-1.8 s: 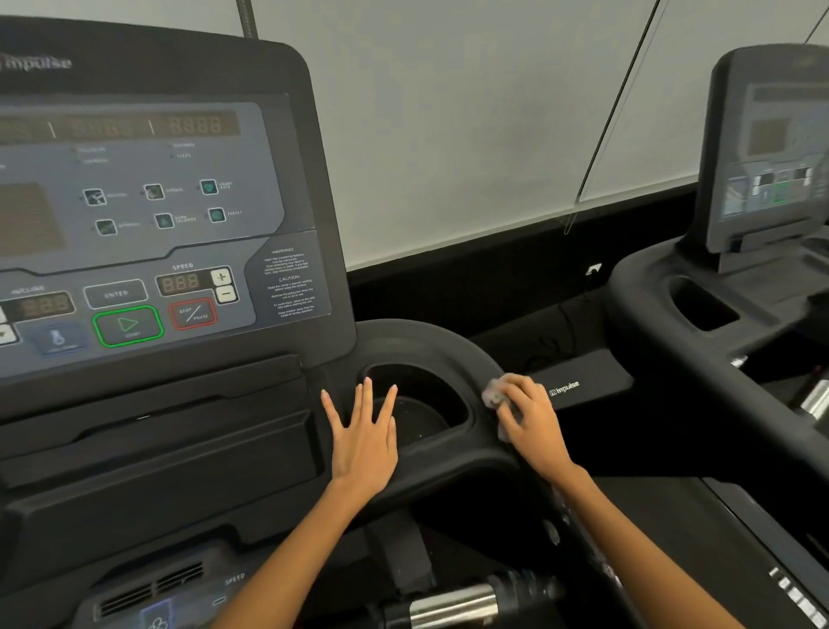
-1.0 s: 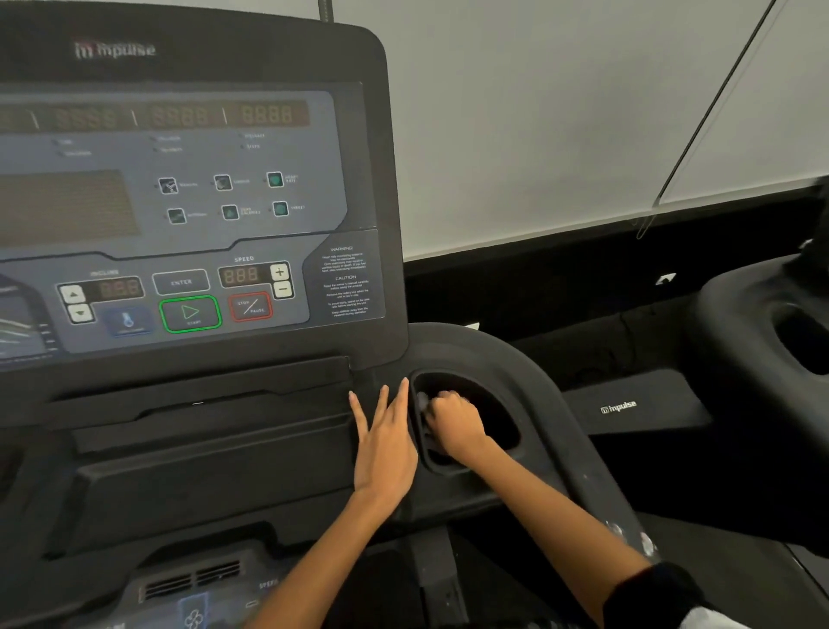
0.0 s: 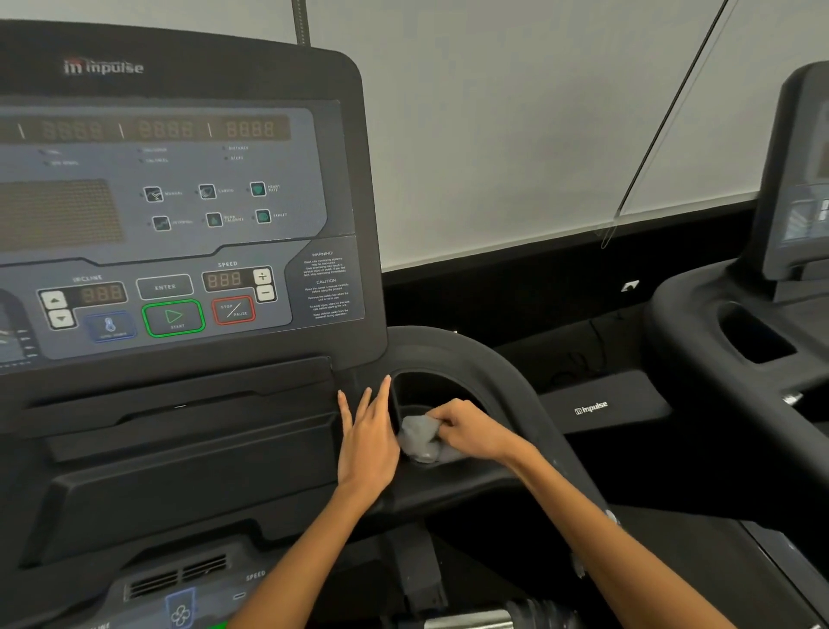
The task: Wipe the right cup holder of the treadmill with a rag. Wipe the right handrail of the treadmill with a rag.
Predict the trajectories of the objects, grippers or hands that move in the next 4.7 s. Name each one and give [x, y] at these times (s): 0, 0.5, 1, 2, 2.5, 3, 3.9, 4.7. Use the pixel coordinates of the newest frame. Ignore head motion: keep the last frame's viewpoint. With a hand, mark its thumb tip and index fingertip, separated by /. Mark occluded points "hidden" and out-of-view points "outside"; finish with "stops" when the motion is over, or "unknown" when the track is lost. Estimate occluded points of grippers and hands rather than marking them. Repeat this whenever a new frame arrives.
gray cleaning rag: [421, 437] [430, 409] [408, 418] [487, 447] [476, 385] [425, 351] [496, 377] [544, 416]
left hand: [383, 421]/[381, 376] [381, 417]/[380, 378] [383, 416]/[380, 380] [398, 418]/[394, 383] [401, 419]/[388, 389] [400, 411]/[387, 386] [423, 424]/[422, 391] [552, 437]/[550, 418]
right hand: [438, 428]/[432, 447] [449, 396]/[436, 394] [416, 429]/[415, 436] [446, 471]/[457, 427] [464, 401]/[465, 376] [408, 363]/[398, 343] [488, 396]/[485, 363] [606, 466]/[590, 488]

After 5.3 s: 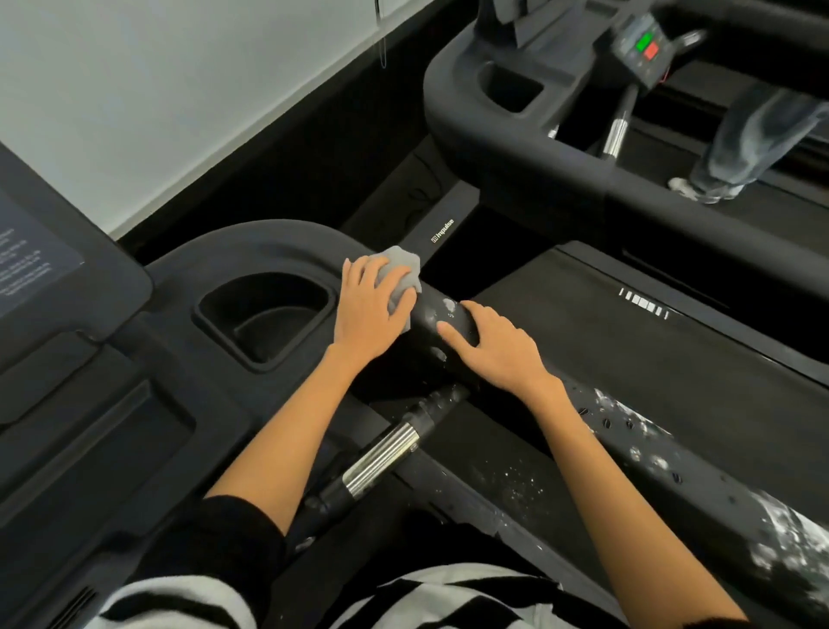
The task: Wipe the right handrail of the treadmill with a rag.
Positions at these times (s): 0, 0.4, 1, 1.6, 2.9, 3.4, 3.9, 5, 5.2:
gray cleaning rag: [398, 276] [407, 287] [408, 285] [455, 324] [428, 303] [498, 352] hidden [452, 378] [448, 386]
left hand: [407, 289]/[400, 274] [414, 301]/[409, 277] [411, 294]/[405, 275] [447, 343]/[462, 312] [432, 314]/[424, 289] [499, 372]/[506, 332] [537, 386]/[540, 336] [414, 326]/[424, 293] [382, 332]/[391, 295]
right hand: [441, 324]/[461, 299] [440, 350]/[475, 305] [457, 358]/[491, 313] [468, 372]/[517, 344] [490, 367]/[520, 328] [500, 396]/[561, 313] [534, 342]/[532, 312] [444, 417]/[418, 384] [423, 414]/[413, 388]

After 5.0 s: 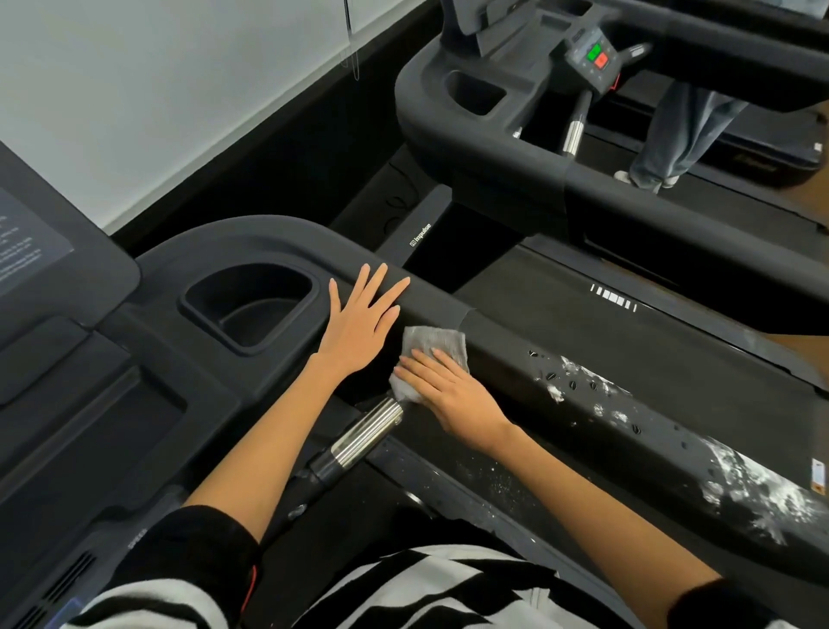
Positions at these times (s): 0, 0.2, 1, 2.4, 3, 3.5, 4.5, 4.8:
gray cleaning rag: [431, 355] [428, 362] [364, 414] [307, 494] [403, 396] [317, 481] [353, 438] [396, 391]
left hand: [394, 307]/[402, 277] [364, 314]/[371, 279] [273, 382]/[267, 346] [243, 531]/[241, 510] [243, 532]/[245, 510] [240, 533]/[225, 484] [293, 476]/[292, 495] [279, 464]/[285, 481]
right hand: [426, 393]/[400, 362] [405, 389]/[396, 367] [352, 453]/[334, 428] [290, 523]/[268, 486] [397, 432]/[373, 400] [313, 517]/[278, 493] [334, 458]/[325, 438] [382, 406]/[377, 392]

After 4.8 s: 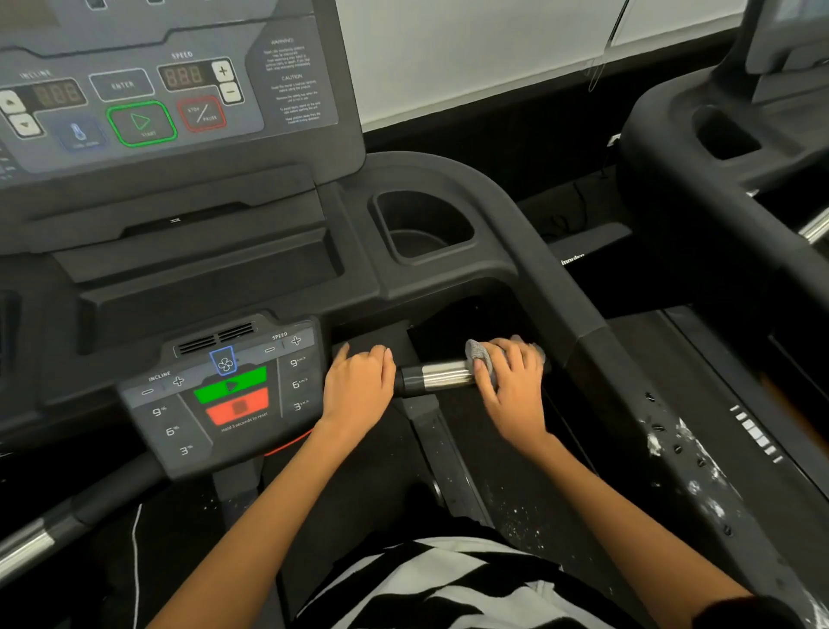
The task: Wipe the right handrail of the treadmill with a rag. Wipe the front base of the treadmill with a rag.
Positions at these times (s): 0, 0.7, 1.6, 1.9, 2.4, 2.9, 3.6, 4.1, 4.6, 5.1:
gray cleaning rag: [497, 357] [487, 363] [527, 365] [612, 331] [656, 398] [685, 424] [659, 434] [676, 487] [690, 490] [696, 447]
left hand: [383, 353]/[378, 370] [438, 353]/[450, 327] [511, 372]/[522, 352] [588, 342]/[589, 313] [655, 399]/[644, 379] [698, 421]/[673, 404] [640, 436]/[666, 411] [637, 477]/[693, 475] [662, 502]/[706, 479] [701, 444]/[683, 428]
right hand: [480, 360]/[480, 350] [474, 395]/[462, 359] [531, 386]/[536, 363] [669, 413]/[677, 389] [775, 537]/[756, 537] [780, 539]/[761, 538] [773, 543]/[759, 537] [777, 543]/[760, 537] [792, 563]/[777, 550] [794, 567]/[779, 552]

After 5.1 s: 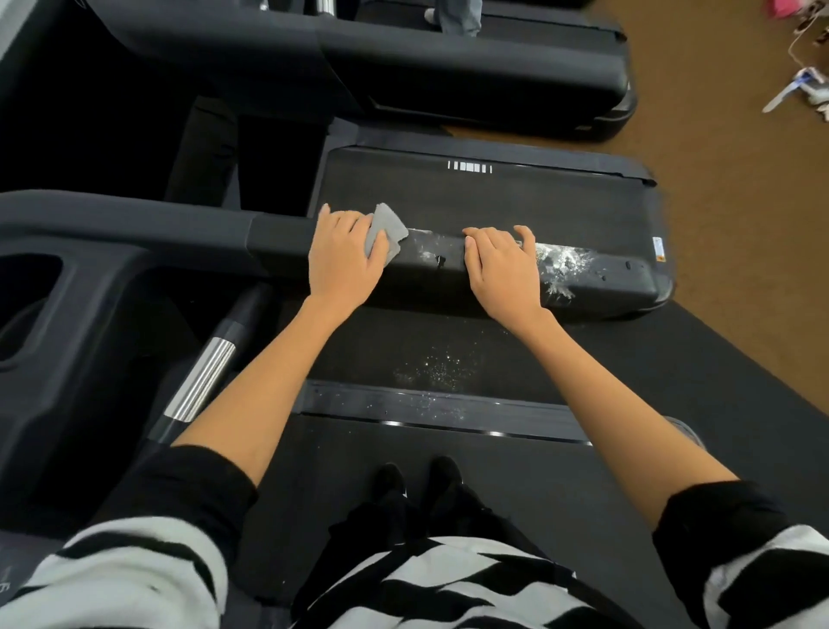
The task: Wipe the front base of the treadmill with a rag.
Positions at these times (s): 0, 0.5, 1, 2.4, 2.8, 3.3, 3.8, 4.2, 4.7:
gray cleaning rag: [382, 232] [395, 235] [376, 230] [447, 247] [480, 264] [484, 263] [476, 263] [495, 260] [560, 268]
left hand: [377, 228]/[368, 228] [389, 246]/[383, 226] [372, 215]/[373, 220] [450, 235]/[445, 235] [452, 218]/[435, 181] [385, 213]/[394, 187] [403, 216]/[405, 189] [419, 223]/[420, 205] [421, 223]/[420, 208]
right hand: [478, 239]/[474, 237] [479, 237]/[475, 235] [477, 238]/[474, 235] [509, 249]/[497, 240] [510, 212]/[499, 184] [443, 265]/[456, 244] [466, 241]/[471, 242] [491, 227]/[502, 253] [555, 246]/[553, 248]

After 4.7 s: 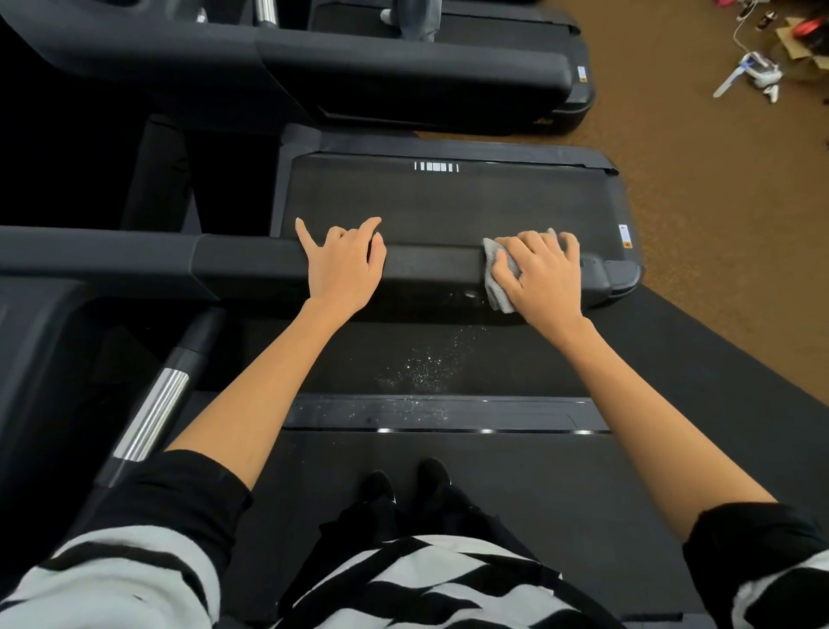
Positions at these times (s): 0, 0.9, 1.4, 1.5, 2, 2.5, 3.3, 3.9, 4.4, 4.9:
gray cleaning rag: [516, 270] [552, 276] [490, 281] [499, 285] [461, 267] [552, 273] [583, 258] [513, 255] [576, 267] [440, 275]
left hand: [373, 234]/[373, 219] [374, 236]/[373, 222] [372, 234]/[371, 227] [372, 235]/[373, 232] [391, 229]/[392, 220] [415, 238]/[411, 249] [416, 239]/[408, 255] [392, 234]/[399, 216] [358, 234]/[361, 222] [343, 234]/[348, 208]
right hand: [508, 248]/[508, 249] [517, 264]/[522, 245] [480, 303]/[444, 288] [489, 309]/[454, 299] [420, 286]/[423, 248] [529, 300]/[533, 266] [595, 249]/[581, 260] [484, 248]/[489, 253] [546, 274]/[556, 253] [438, 306]/[420, 269]

